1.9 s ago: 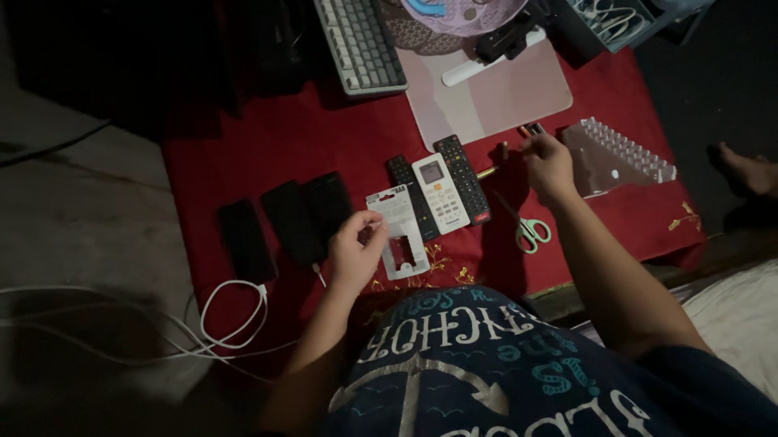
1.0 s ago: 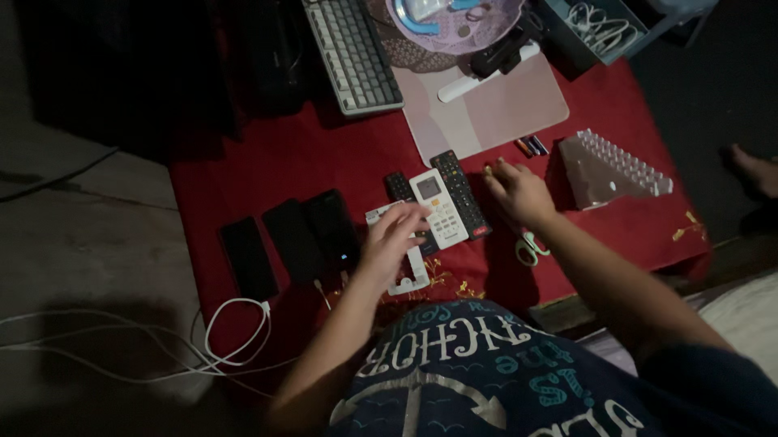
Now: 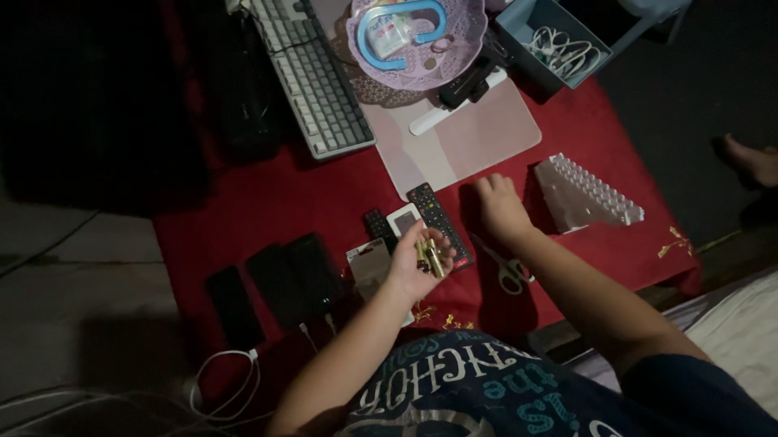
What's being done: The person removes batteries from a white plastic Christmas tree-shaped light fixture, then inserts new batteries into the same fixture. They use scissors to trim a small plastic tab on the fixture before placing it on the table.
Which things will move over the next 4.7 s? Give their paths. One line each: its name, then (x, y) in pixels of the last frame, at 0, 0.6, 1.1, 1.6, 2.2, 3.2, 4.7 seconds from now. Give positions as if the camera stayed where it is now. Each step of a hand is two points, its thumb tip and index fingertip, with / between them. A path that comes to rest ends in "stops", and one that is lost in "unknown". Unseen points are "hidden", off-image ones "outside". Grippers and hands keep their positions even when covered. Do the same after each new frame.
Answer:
bunch of loose batteries: (430, 255) (434, 240) (435, 245) (421, 238) (438, 206) (559, 166) (559, 166)
blue plastic box with cables: (553, 44) (553, 44) (561, 50) (563, 66) (478, 178) (561, 113) (591, 119)
left hand: (419, 223)/(434, 236) (417, 213)/(439, 211) (425, 216)/(439, 224) (402, 215)/(421, 220) (432, 163)/(435, 169) (424, 210)/(421, 197) (347, 271)/(346, 258)
right hand: (483, 202)/(477, 188) (435, 230)/(427, 215) (542, 115)/(566, 87) (562, 123)/(564, 122) (499, 217)/(503, 212) (551, 168)/(564, 173) (486, 220)/(489, 205)

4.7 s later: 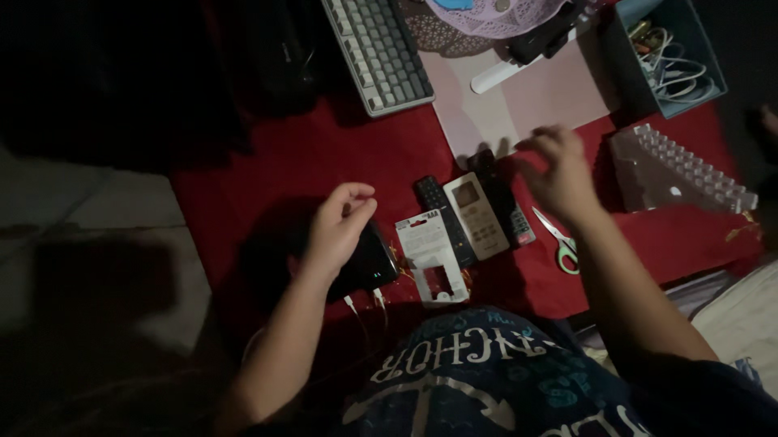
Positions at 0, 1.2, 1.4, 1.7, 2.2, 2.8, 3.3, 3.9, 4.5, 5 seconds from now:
battery blister pack: (432, 257) (444, 186) (445, 174) (461, 151) (665, 61) (647, 63) (609, 76) stops
white remote control: (477, 216) (477, 216) (477, 216) (477, 216) (477, 216) (477, 216) (477, 216) (418, 238) (397, 235) (385, 219)
slim black remote control: (444, 221) (444, 221) (444, 221) (444, 221) (444, 221) (444, 221) (444, 221) (378, 252) (360, 235) (349, 218)
black remote with colored buttons: (502, 199) (502, 199) (502, 199) (502, 199) (502, 199) (502, 199) (502, 199) (442, 221) (419, 223) (402, 205)
left hand: (373, 202)/(372, 192) (474, 286)/(443, 219) (447, 237)/(436, 194) (436, 191)/(434, 185) (431, 206)/(423, 198) (384, 219)/(376, 212) (419, 251)/(401, 237) (430, 258)/(398, 240) (426, 258)/(381, 240) (417, 256)/(376, 229)
right hand: (517, 163)/(522, 147) (459, 242)/(463, 239) (452, 232)/(450, 215) (473, 200)/(469, 183) (679, 82)/(698, 57) (656, 71)/(694, 27) (482, 208)/(479, 194) (472, 229)/(469, 196) (453, 228)/(447, 203) (437, 217)/(430, 179)

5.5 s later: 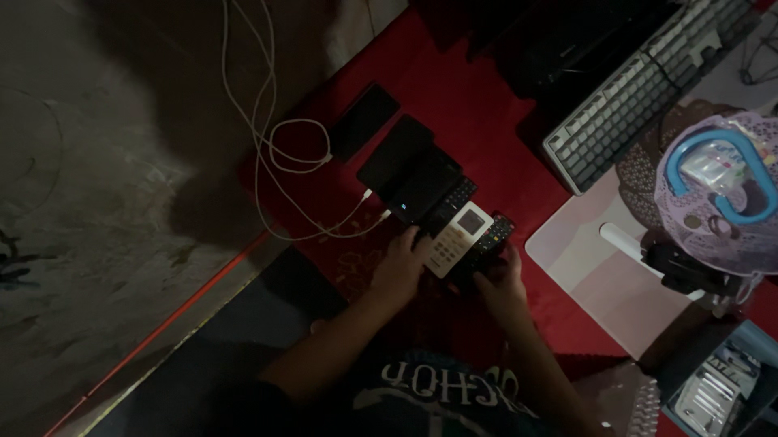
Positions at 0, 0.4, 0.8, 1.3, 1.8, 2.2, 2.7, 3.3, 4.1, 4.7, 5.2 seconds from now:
white remote control: (458, 239) (460, 234) (456, 246) (80, 306) stops
slim black remote control: (447, 209) (451, 203) (453, 206) (430, 213) stops
black remote with colored buttons: (481, 251) (485, 250) (490, 252) (499, 255) (458, 232) stops
left hand: (418, 264)/(431, 232) (428, 261)/(435, 240) (436, 271)/(434, 241) (427, 272)/(414, 233) (366, 260)/(343, 219) (288, 233)/(267, 203) (195, 208)/(166, 181) (166, 192)/(139, 165) (156, 187)/(126, 157) (162, 180)/(140, 150) (159, 182)/(124, 147)
right hand: (477, 276)/(513, 243) (479, 277)/(509, 245) (481, 276)/(505, 241) (484, 270)/(505, 247) (403, 263)/(417, 233) (324, 245)/(324, 205) (276, 212)/(272, 170) (268, 198)/(260, 157) (252, 196)/(247, 159) (250, 193)/(244, 157) (243, 186)/(238, 149)

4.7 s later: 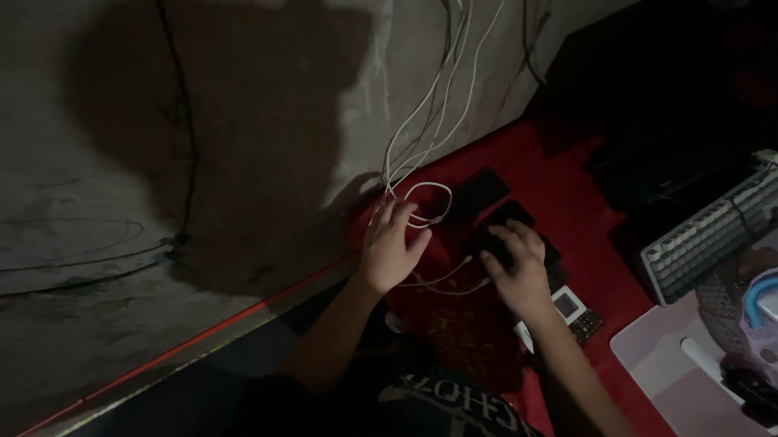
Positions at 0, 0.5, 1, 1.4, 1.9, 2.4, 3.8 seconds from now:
left hand: (427, 231)/(414, 203) (418, 231)/(402, 199) (419, 219)/(409, 201) (431, 194)/(419, 178) (415, 136)/(405, 117) (422, 157)/(420, 149) outside
right hand: (484, 258)/(491, 229) (488, 251)/(496, 222) (522, 255)/(527, 234) (531, 248)/(535, 228) (519, 188)/(522, 167) (524, 205)/(522, 189) outside

